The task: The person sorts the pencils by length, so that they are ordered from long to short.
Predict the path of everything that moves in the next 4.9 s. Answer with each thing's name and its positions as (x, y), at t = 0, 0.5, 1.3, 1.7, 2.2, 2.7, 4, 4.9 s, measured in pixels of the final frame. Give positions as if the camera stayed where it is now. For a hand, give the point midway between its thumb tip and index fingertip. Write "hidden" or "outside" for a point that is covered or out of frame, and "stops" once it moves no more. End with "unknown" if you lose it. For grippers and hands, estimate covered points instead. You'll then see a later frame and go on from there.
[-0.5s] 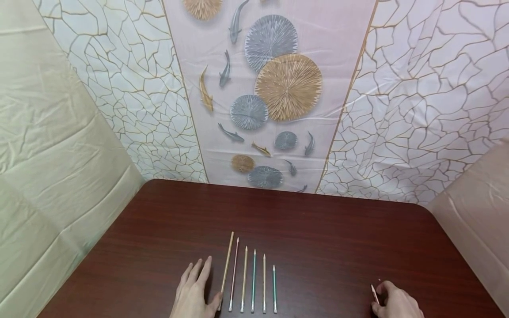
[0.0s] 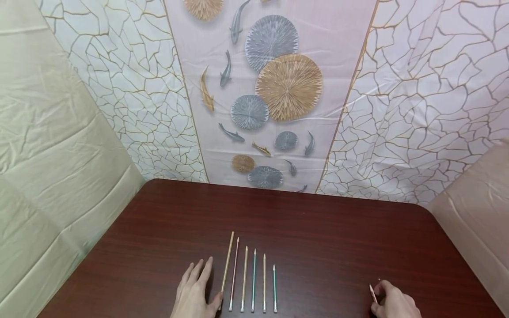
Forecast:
short pale patterned pencil: hidden (371, 297) (352, 292) (338, 290) (320, 291) (306, 291) (286, 291) (284, 290)

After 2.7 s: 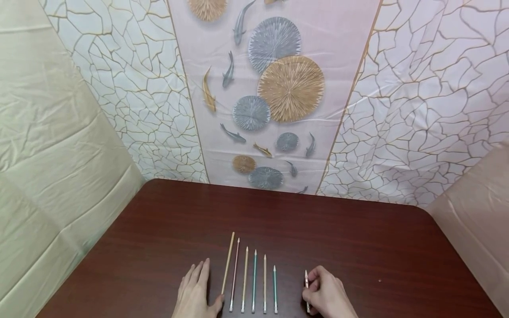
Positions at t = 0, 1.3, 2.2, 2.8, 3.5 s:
short pale patterned pencil: (307, 292) (287, 292) (284, 291) (284, 291) hidden
right hand: (313, 286) (292, 286) stops

